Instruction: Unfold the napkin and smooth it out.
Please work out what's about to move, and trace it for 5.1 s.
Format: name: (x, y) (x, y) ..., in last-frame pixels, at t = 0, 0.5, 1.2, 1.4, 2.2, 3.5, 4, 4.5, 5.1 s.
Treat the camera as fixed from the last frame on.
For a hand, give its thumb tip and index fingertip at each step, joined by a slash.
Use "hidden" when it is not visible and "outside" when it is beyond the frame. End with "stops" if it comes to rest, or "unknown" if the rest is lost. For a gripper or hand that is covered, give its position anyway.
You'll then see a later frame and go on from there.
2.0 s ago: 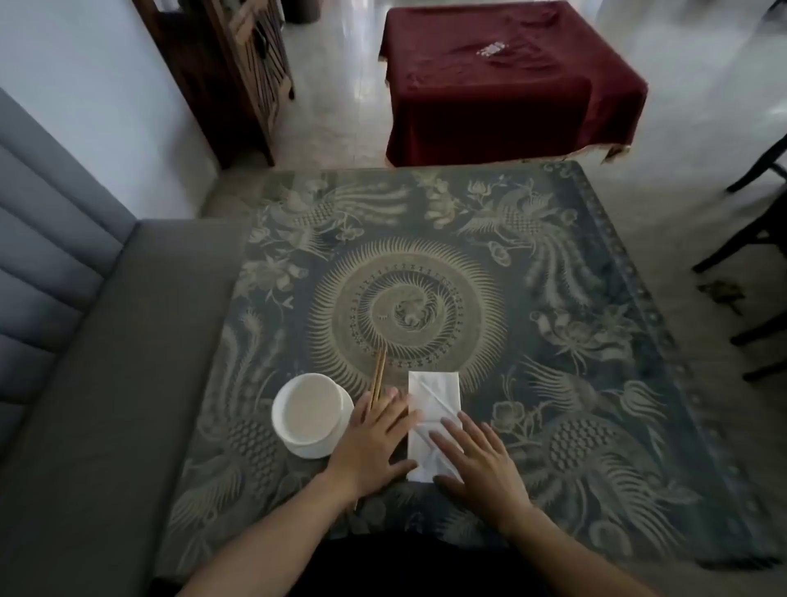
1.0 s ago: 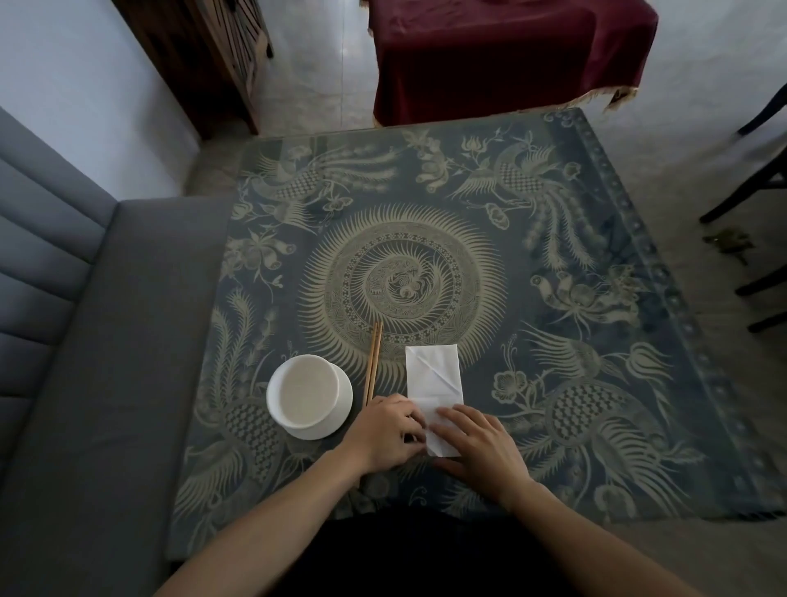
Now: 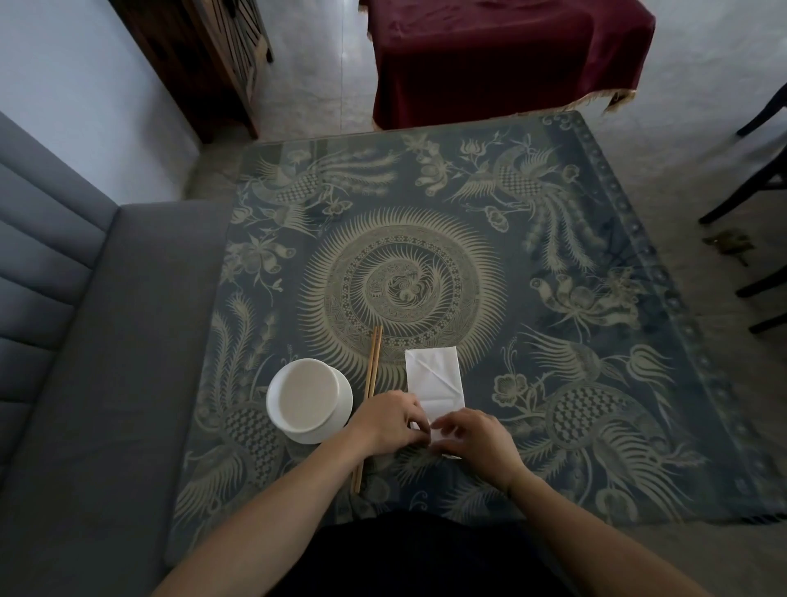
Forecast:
white paper napkin: (435, 396) (435, 403) (451, 400) (457, 401) stops
left hand: (430, 434)/(430, 430) (416, 417)/(413, 412) (419, 449)/(423, 427) (421, 448)/(425, 427) (445, 400)/(441, 389) (448, 382)/(432, 347) (440, 373)/(426, 341) (454, 398)/(438, 359) (441, 430)/(424, 393)
right hand: (428, 445)/(433, 428) (445, 421)/(447, 426) (493, 422)/(501, 432) (508, 431)/(515, 441) (482, 403)/(484, 379) (472, 387)/(489, 350) (473, 370)/(488, 338) (471, 400)/(484, 364) (502, 435)/(524, 403)

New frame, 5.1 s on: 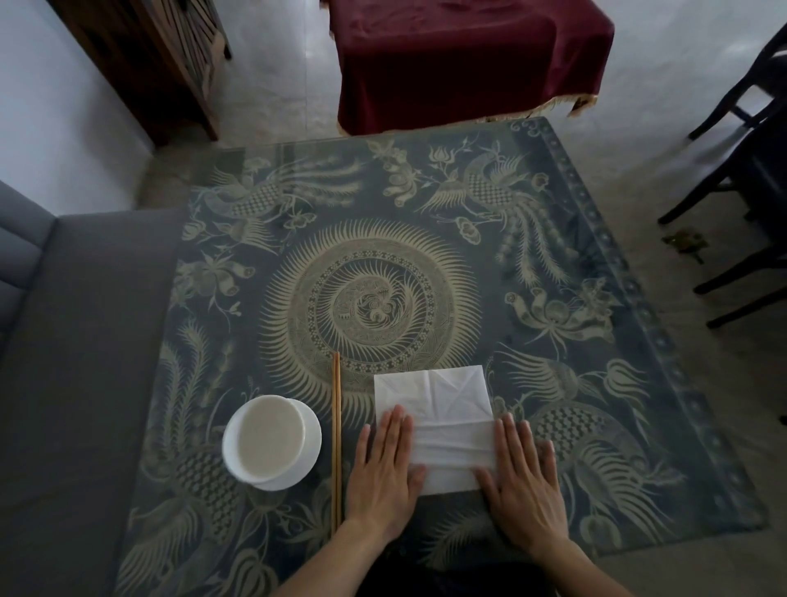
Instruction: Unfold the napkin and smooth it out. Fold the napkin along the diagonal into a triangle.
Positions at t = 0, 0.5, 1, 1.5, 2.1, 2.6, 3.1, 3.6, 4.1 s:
white paper napkin: (438, 426) (438, 426) (438, 429) (438, 430) (456, 420) (461, 417) (463, 425) (458, 430) (460, 435)
left hand: (419, 464)/(399, 423) (419, 453)/(400, 409) (472, 371)/(481, 352) (472, 370)/(473, 365) (477, 364)/(482, 369) (460, 381)/(467, 379) (454, 401)/(462, 400) (431, 460)/(442, 456) (440, 481)/(436, 466)
right hand: (483, 466)/(504, 427) (475, 463)/(494, 419) (429, 512)/(419, 465) (431, 502)/(418, 456) (439, 484)/(429, 449) (442, 472)/(443, 431) (446, 478)/(451, 435) (474, 489)/(482, 459) (491, 502)/(501, 463)

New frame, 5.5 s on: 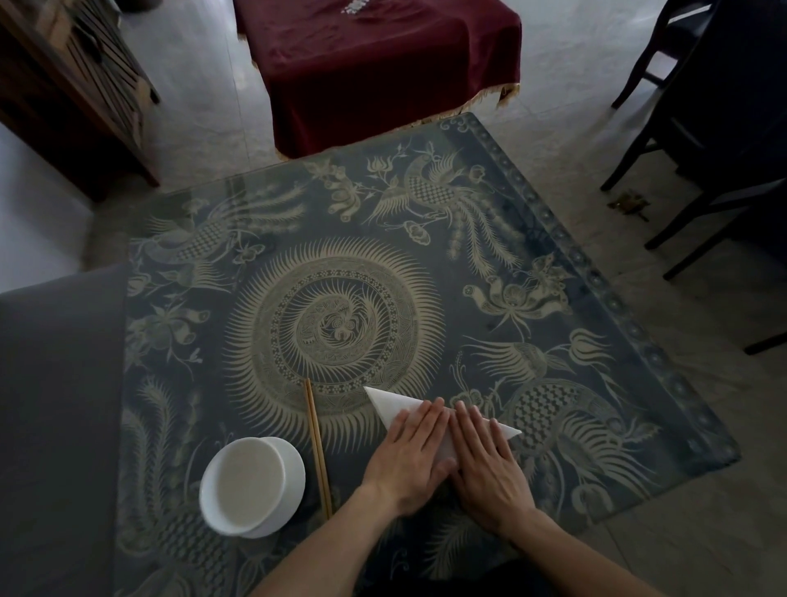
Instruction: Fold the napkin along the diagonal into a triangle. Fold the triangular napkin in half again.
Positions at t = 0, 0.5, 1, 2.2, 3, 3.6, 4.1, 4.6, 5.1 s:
left hand: (455, 456)/(443, 407) (397, 425)/(380, 384) (436, 451)/(424, 405) (404, 409)/(391, 370) (393, 414)/(395, 396) (407, 394)/(407, 389) (407, 389)/(408, 376) (426, 443)/(411, 413) (405, 435)/(402, 432)
right hand: (450, 458)/(459, 412) (494, 446)/(509, 409) (455, 466)/(463, 422) (472, 468)/(473, 425) (473, 472)/(470, 429) (443, 432)/(455, 390) (438, 414)/(442, 397) (443, 415)/(434, 404) (444, 428)/(435, 412)

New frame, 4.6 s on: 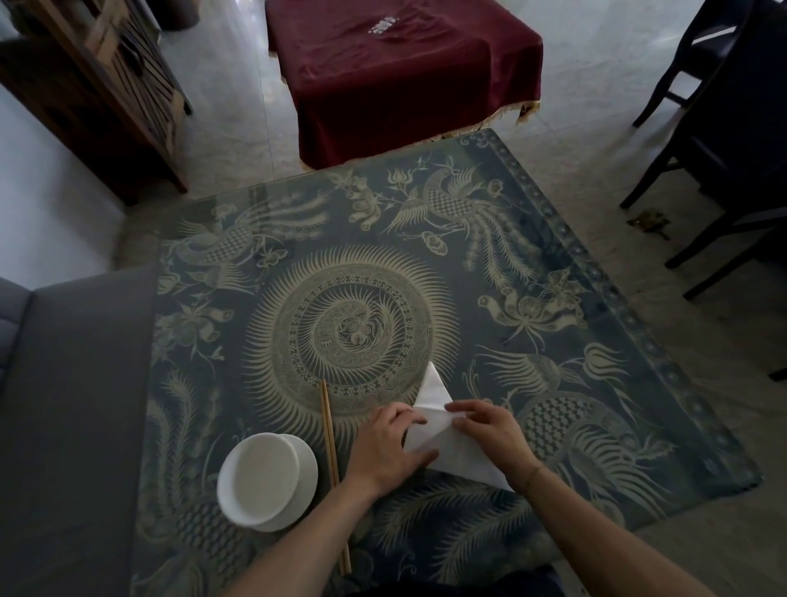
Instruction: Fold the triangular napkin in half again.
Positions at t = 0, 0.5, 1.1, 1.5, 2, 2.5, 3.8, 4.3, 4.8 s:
white paper napkin: (440, 434) (441, 435) (442, 440) (433, 451) (433, 454) (429, 426) (432, 444) (425, 443) (413, 443)
left hand: (437, 448)/(423, 418) (417, 439)/(414, 436) (412, 424)/(408, 422) (404, 420)/(402, 421) (407, 415)/(404, 418) (398, 397)/(398, 400) (443, 465)/(430, 417) (403, 440)/(388, 402) (417, 453)/(407, 411)
right hand: (455, 422)/(446, 410) (456, 434)/(447, 418) (456, 423)/(457, 422) (449, 446)/(453, 426) (456, 455)/(448, 418) (442, 446)/(451, 409) (436, 465)/(449, 419) (433, 463)/(446, 413) (419, 460)/(419, 414)

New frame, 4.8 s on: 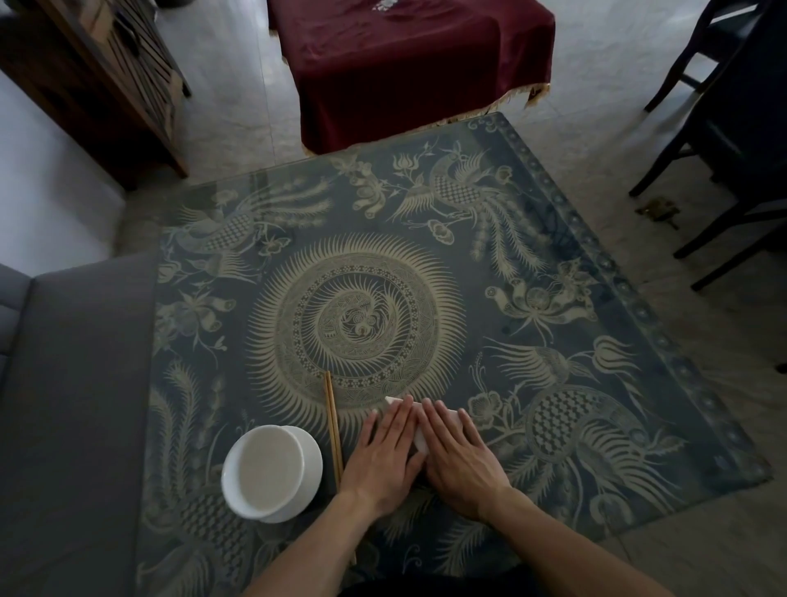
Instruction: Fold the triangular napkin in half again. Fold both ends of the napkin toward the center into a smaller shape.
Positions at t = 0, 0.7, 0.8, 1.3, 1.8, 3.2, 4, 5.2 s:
white paper napkin: (419, 437) (435, 438) (432, 429) (434, 436) (431, 432) (434, 439) (437, 434) (423, 440)
left hand: (423, 447)/(412, 404) (445, 470)/(439, 420) (450, 481)/(444, 431) (439, 558)/(449, 502) (450, 530)/(459, 489) (407, 433)/(397, 398) (413, 415)/(402, 396) (415, 418)/(411, 415)
right hand: (425, 454)/(425, 408) (462, 459)/(458, 416) (464, 460)/(458, 417) (465, 457)/(457, 417) (462, 451)/(455, 410) (446, 464)/(458, 413) (459, 500)/(448, 459) (440, 479)/(442, 438)

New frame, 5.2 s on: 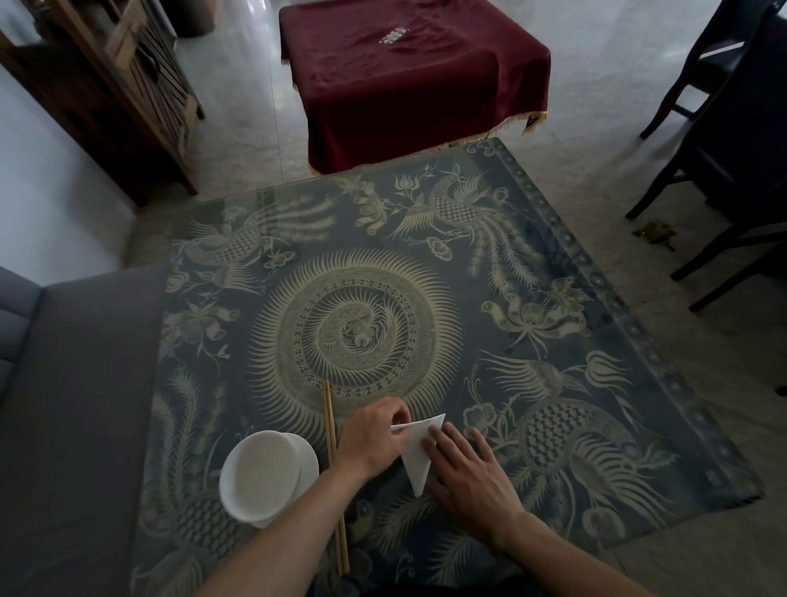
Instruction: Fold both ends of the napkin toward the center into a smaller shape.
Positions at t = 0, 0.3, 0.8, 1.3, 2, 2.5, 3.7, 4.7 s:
white paper napkin: (418, 448) (423, 448) (423, 448) (416, 447) (422, 454) (429, 461) (416, 443) (416, 447)
left hand: (410, 426)/(407, 423) (417, 454)/(417, 445) (432, 492)/(424, 447) (432, 502)/(423, 453) (405, 473)/(406, 463) (433, 482)/(426, 432) (419, 476)/(410, 432) (400, 500)/(392, 450)
right hand: (434, 488)/(437, 448) (432, 483)/(433, 440) (445, 474)/(447, 434) (439, 475)/(437, 428) (446, 484)/(447, 456) (431, 495)/(435, 442) (432, 480)/(431, 436) (426, 476)/(432, 426)

